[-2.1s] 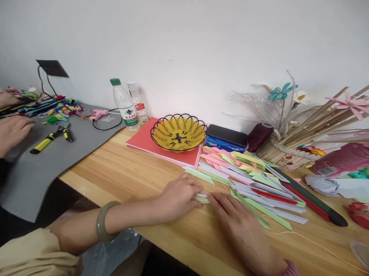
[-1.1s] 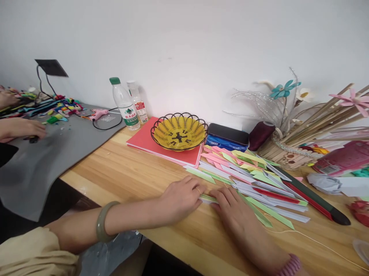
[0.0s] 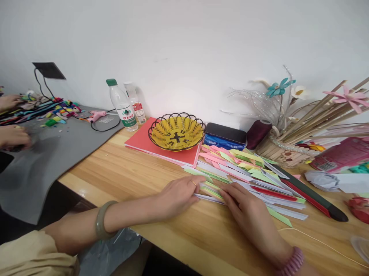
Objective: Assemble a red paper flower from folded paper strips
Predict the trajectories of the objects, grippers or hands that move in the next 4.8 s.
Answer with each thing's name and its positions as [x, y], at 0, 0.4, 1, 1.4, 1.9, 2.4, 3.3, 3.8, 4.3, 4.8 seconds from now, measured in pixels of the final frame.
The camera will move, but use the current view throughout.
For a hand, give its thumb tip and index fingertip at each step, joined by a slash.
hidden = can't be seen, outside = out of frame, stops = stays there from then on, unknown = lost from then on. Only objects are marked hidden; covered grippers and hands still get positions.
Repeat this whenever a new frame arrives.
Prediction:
stack of pastel folded paper strips: [211, 193] [213, 202] [214, 209] [212, 207] [212, 213] [212, 223] [216, 196] [214, 194] stops
left hand: [196, 198]/[204, 184] [200, 197]/[203, 185] [201, 203]/[200, 199] [196, 203]/[198, 204] [197, 206]/[196, 205] [199, 206]/[202, 205] [208, 185]/[205, 186] [209, 187]/[210, 186] [203, 175]/[208, 176] [205, 180]/[207, 185]
right hand: [223, 192]/[220, 194] [221, 194]/[217, 197] [223, 200]/[218, 199] [220, 206]/[218, 212] [217, 208]/[212, 218] [213, 211]/[209, 218] [228, 200]/[226, 203] [226, 199]/[221, 198] stops

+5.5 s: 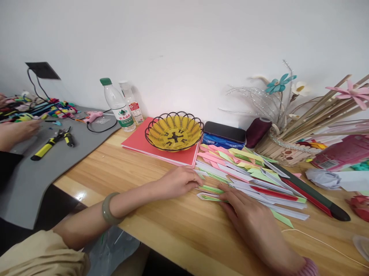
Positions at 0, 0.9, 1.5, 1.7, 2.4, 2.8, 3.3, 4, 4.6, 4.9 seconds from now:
stack of pastel folded paper strips: [211, 193] [210, 193] [208, 194] [208, 195] [209, 195] [209, 196] [208, 196] [186, 188] [196, 189] [196, 189]
left hand: [199, 184]/[203, 187] [200, 185]/[202, 187] [200, 187]/[209, 189] [206, 202]/[210, 188] [205, 194]/[208, 189] [203, 194]/[210, 188] [204, 191]/[203, 193] [174, 188]/[183, 175] [185, 180]/[190, 176] [204, 165]/[209, 166]
right hand: [226, 201]/[221, 202] [224, 202]/[220, 202] [223, 199]/[218, 201] [222, 200]/[218, 199] [227, 206]/[212, 188] [228, 207]/[213, 191] [225, 207]/[209, 194] [227, 186]/[219, 182] [214, 167]/[212, 171] [212, 178]/[209, 178]

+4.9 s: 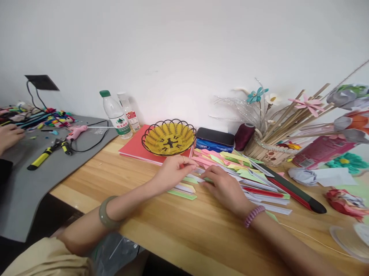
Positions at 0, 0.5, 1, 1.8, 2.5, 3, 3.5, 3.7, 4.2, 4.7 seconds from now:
white folded paper strip: [199, 174] [219, 153] [204, 143] [203, 150] [208, 152] [204, 148] [204, 147] [204, 147] hidden hidden
peach folded paper strip: hidden hidden hidden hidden [219, 140] [213, 149] [207, 147] [207, 147] [210, 150] [214, 149]
left hand: [196, 167]/[200, 168] [217, 165]/[217, 165] [207, 142]/[210, 144] [207, 154]/[213, 149] [218, 154]/[219, 152] [213, 150]/[215, 147] [215, 150]/[217, 149] [215, 149]/[219, 151] [212, 148]/[222, 151] [217, 149]/[227, 149]
right hand: [205, 180]/[202, 180] [227, 164]/[231, 170] [247, 151]/[245, 153] [241, 157]/[249, 165] [236, 147]/[238, 156] [219, 159]/[223, 169] [211, 166]/[215, 176] [211, 167]/[214, 174] [210, 169]/[212, 168] [212, 165]/[212, 169]

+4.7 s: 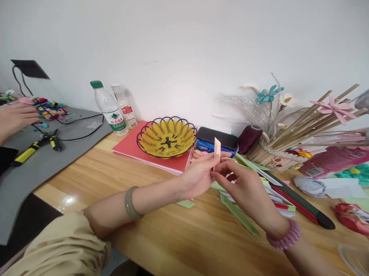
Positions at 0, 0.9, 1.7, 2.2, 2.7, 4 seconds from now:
peach folded paper strip: [217, 154] [203, 151] [209, 156] hidden hidden hidden
yellow folded paper strip: hidden [231, 163] [218, 152] [212, 152] [211, 151] [204, 146]
left hand: [220, 154]/[232, 156] [202, 142]/[211, 143] [209, 147]/[215, 151] [211, 149]/[221, 150] [212, 150]/[221, 150] [205, 141]/[210, 142]
right hand: [213, 172]/[213, 176] [242, 163]/[244, 167] [229, 160]/[228, 164] [221, 167]/[214, 162] [218, 170]/[213, 161] [224, 184]/[225, 189]

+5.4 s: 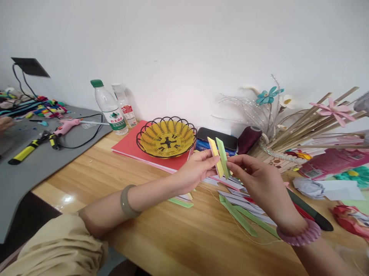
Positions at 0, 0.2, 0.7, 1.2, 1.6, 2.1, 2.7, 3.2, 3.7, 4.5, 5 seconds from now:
green folded paper strip: [223, 157] [221, 159] [219, 161] [218, 163] [217, 163] [215, 166] [202, 196] [203, 196] [208, 212] [214, 232] [211, 231]
left hand: [223, 156]/[229, 156] [224, 157]/[230, 156] [227, 160]/[232, 159] [226, 159]/[230, 161] [226, 160]/[230, 162] [224, 164]/[226, 162] [174, 194]/[180, 192] [180, 195]/[187, 181] [196, 206]/[199, 206] [205, 234]/[209, 229] [203, 235]/[207, 231]
right hand: [227, 163]/[224, 166] [225, 164]/[223, 169] [223, 165]/[225, 173] [220, 166]/[222, 172] [220, 165]/[221, 171] [215, 172]/[213, 177] [203, 197]/[209, 205] [205, 195]/[208, 205] [214, 210]/[208, 212] [236, 246]/[214, 226] [235, 253]/[215, 231]

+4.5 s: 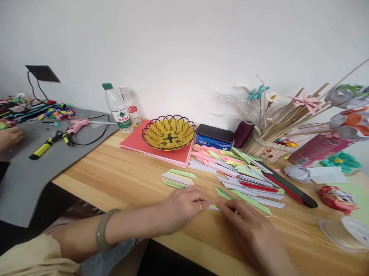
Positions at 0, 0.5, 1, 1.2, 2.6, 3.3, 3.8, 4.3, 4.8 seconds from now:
stack of pastel folded paper strips: [178, 180] [178, 180] [178, 180] [178, 180] [178, 180] [178, 180] [178, 180] [182, 172] [183, 171]
green folded paper strip: [214, 207] [211, 208] [211, 209] [209, 211] [193, 196] [193, 194] [193, 193] [186, 194] [187, 194]
left hand: [206, 208]/[210, 206] [205, 211]/[208, 209] [205, 211]/[205, 211] [202, 211]/[204, 210] [187, 189]/[193, 193] [188, 196]/[193, 193] [189, 190]/[192, 191] [179, 177]/[186, 167] [178, 175]/[181, 176]
right hand: [232, 217]/[214, 203] [231, 221]/[215, 207] [227, 219]/[215, 212] [225, 219]/[217, 219] [203, 207]/[195, 204] [207, 199]/[196, 188] [210, 201]/[197, 188] [205, 201]/[195, 192] [207, 201]/[195, 193]

